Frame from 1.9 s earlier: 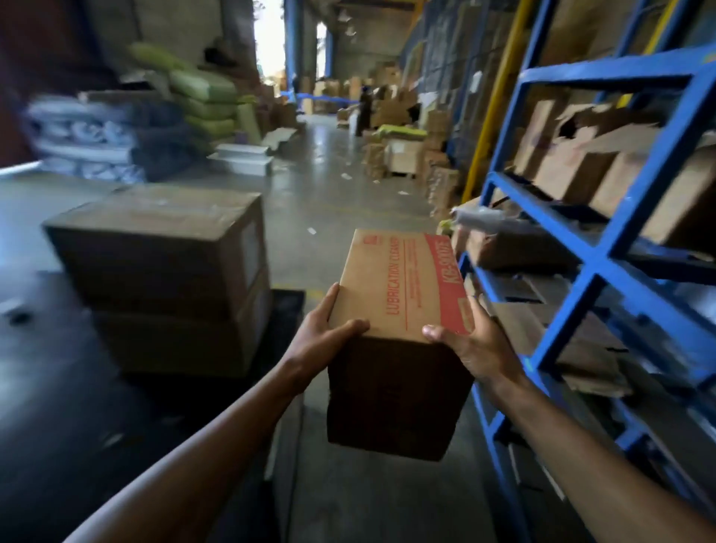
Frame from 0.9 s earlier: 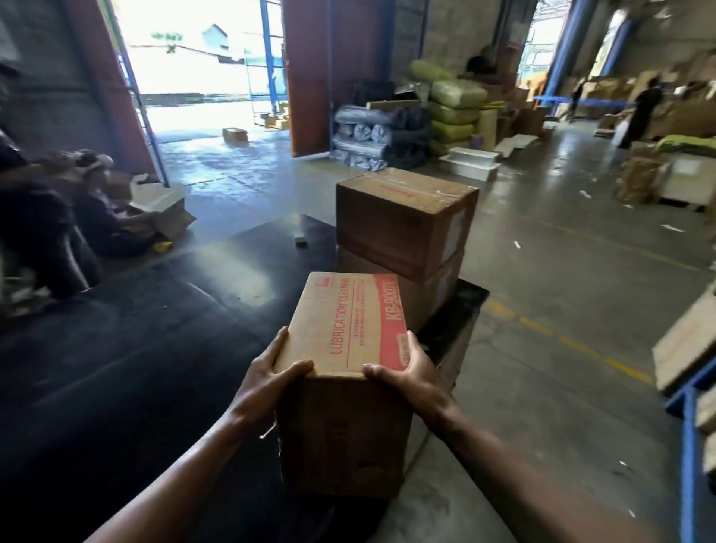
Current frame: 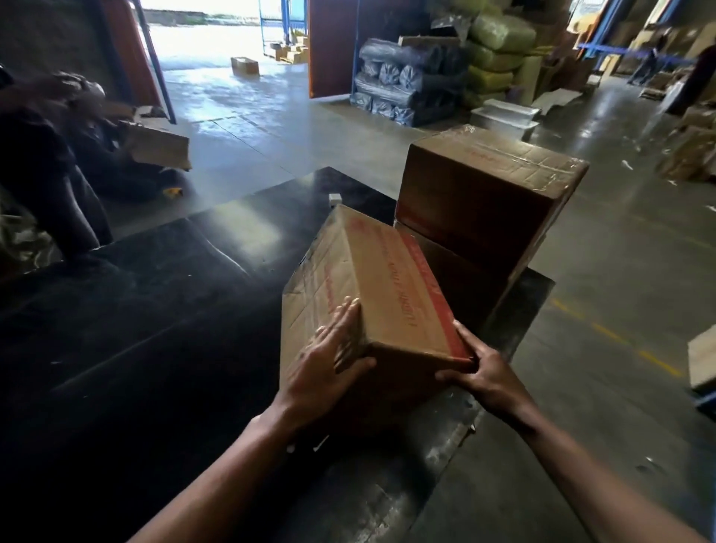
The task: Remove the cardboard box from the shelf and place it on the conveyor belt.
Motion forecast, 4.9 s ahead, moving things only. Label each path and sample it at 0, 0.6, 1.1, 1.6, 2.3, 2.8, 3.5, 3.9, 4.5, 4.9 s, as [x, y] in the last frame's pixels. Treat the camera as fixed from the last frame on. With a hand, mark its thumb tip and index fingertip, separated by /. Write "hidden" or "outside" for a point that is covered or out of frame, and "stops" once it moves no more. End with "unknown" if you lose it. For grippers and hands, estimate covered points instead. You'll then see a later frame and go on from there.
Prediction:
red-printed lubrication cleaner cardboard box: [369, 319] [403, 321] [361, 346] [373, 351] [366, 343] [357, 344] [354, 347] [348, 337] [348, 335] [358, 322]
left hand: [373, 361]/[352, 296] [361, 375]/[338, 334] [312, 418]/[299, 374] [335, 415]/[331, 376] [329, 377]/[315, 335] [305, 387]/[300, 336] [311, 412]/[311, 360] [309, 380]/[309, 337] [301, 355]/[273, 319] [334, 362]/[290, 330]
right hand: [430, 378]/[450, 320] [460, 345]/[478, 310] [444, 357]/[455, 327] [413, 400]/[443, 363] [409, 428]/[427, 373] [404, 414]/[429, 363] [372, 417]/[408, 364] [362, 426]/[396, 370] [408, 393]/[421, 346] [431, 353]/[425, 308]

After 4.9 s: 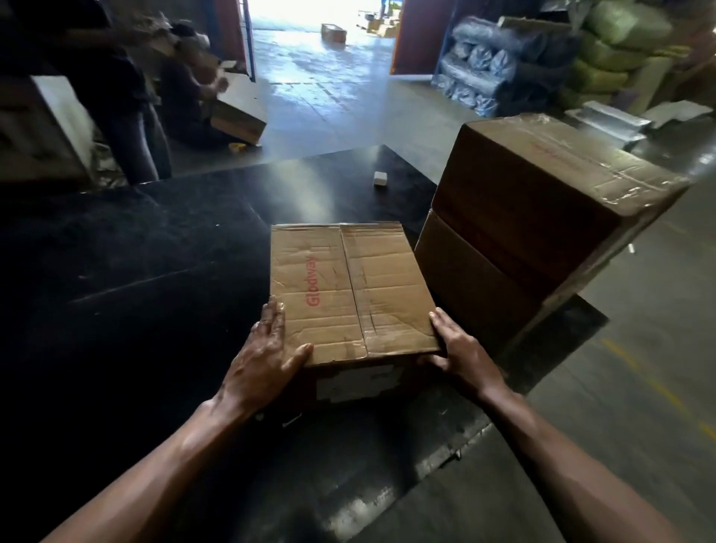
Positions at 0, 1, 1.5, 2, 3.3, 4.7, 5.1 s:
red-printed lubrication cleaner cardboard box: [349, 308] [332, 314] [316, 312] [348, 295] stops
left hand: [310, 344]/[277, 298] [413, 391]/[343, 343] [535, 362]/[489, 326] outside/[707, 370] unknown
right hand: [426, 362]/[433, 312] [486, 355]/[483, 308] [573, 373]/[570, 347] outside unknown

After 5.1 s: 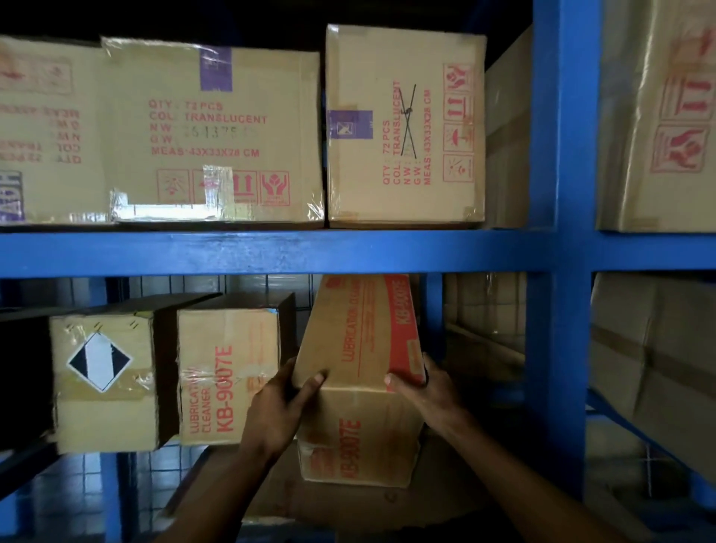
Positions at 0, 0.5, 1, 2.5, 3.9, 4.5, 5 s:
red-printed lubrication cleaner cardboard box: [360, 383] [356, 383] [336, 407] hidden hidden hidden hidden
left hand: [323, 376]/[312, 352] [330, 380]/[314, 336] [291, 355]/[273, 317] unknown
right hand: [380, 378]/[398, 355] [384, 387]/[417, 344] [363, 390]/[379, 339] unknown

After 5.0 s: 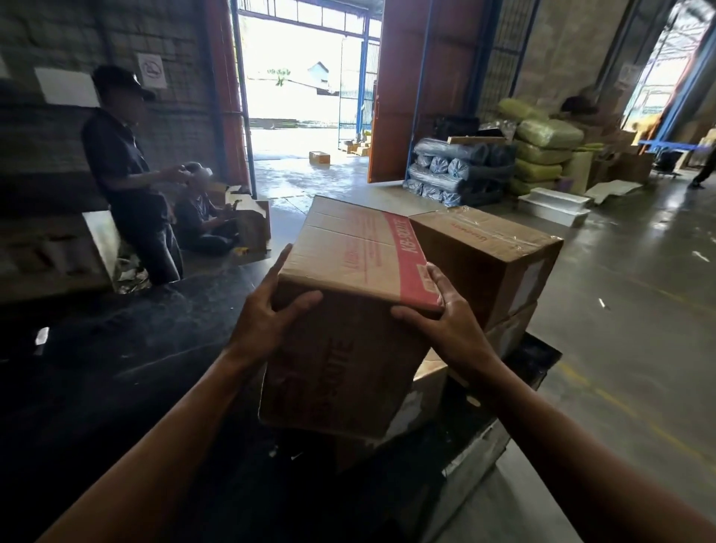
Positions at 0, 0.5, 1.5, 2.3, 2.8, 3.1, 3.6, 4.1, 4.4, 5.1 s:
red-printed lubrication cleaner cardboard box: [352, 316] [396, 310] [359, 334] [359, 309] [354, 306] [355, 307] [346, 306] [341, 305] stops
left hand: [325, 292]/[298, 254] [370, 319]/[357, 269] [306, 362]/[291, 316] [368, 349]/[353, 299] [338, 314]/[327, 281] [298, 289]/[288, 258] [284, 325]/[278, 291] [295, 326]/[297, 285] [338, 327]/[319, 293] [291, 295]/[275, 282]
right hand: [389, 311]/[428, 263] [461, 330]/[481, 285] [428, 345]/[451, 305] [404, 337]/[426, 300] [378, 349]/[410, 302] [388, 352]/[413, 304] [406, 331]/[438, 288] [387, 322]/[412, 287] [365, 341]/[392, 297] [388, 334]/[410, 293]

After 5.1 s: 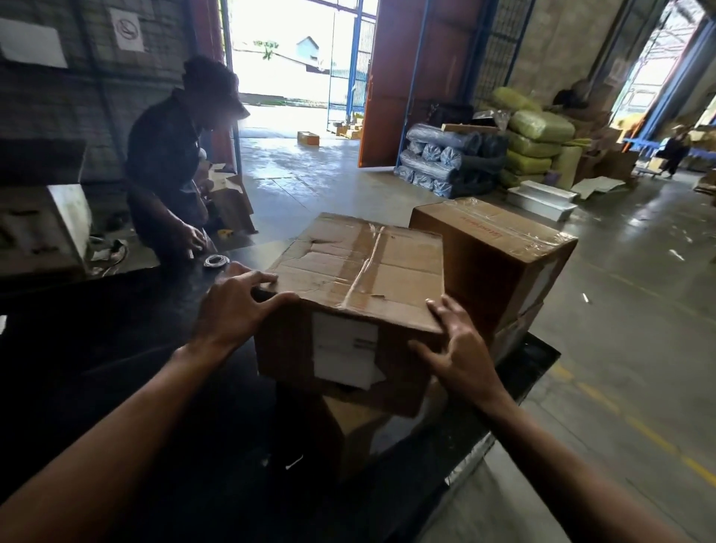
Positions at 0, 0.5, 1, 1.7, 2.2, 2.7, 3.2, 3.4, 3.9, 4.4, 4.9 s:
red-printed lubrication cleaner cardboard box: [356, 308] [362, 301] [359, 304] [367, 298] stops
left hand: [296, 297]/[276, 279] [341, 308]/[308, 277] [399, 347]/[345, 304] [458, 313]/[440, 275] [655, 354]/[632, 325] outside unknown
right hand: [407, 344]/[431, 297] [441, 324]/[456, 277] [468, 316]/[468, 271] [504, 329]/[505, 284] outside outside unknown

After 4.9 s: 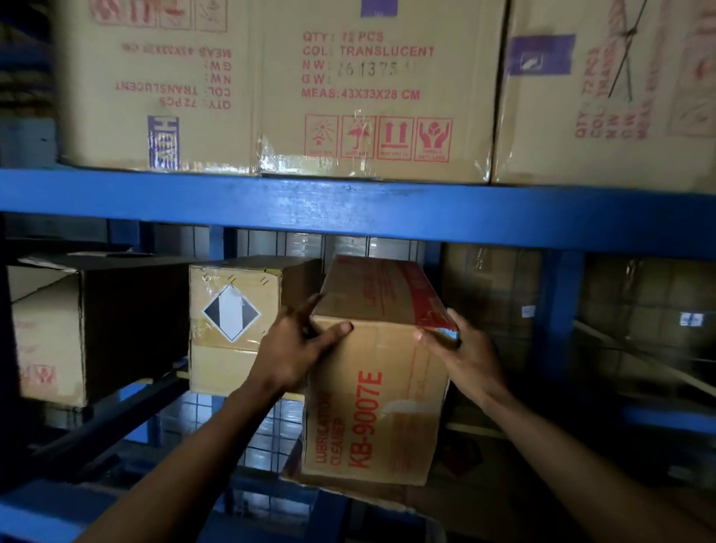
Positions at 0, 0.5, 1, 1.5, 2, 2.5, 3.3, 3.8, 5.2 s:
red-printed lubrication cleaner cardboard box: [378, 367] [427, 382] [440, 385] [422, 388] [480, 459] hidden hidden hidden hidden
left hand: [348, 324]/[326, 287] [414, 338]/[389, 295] [422, 361]/[393, 309] [419, 385]/[364, 322] [578, 501]/[417, 388] unknown
right hand: [413, 331]/[436, 310] [487, 345]/[497, 329] [494, 376]/[505, 336] [482, 380]/[486, 331] [614, 444]/[537, 361] unknown

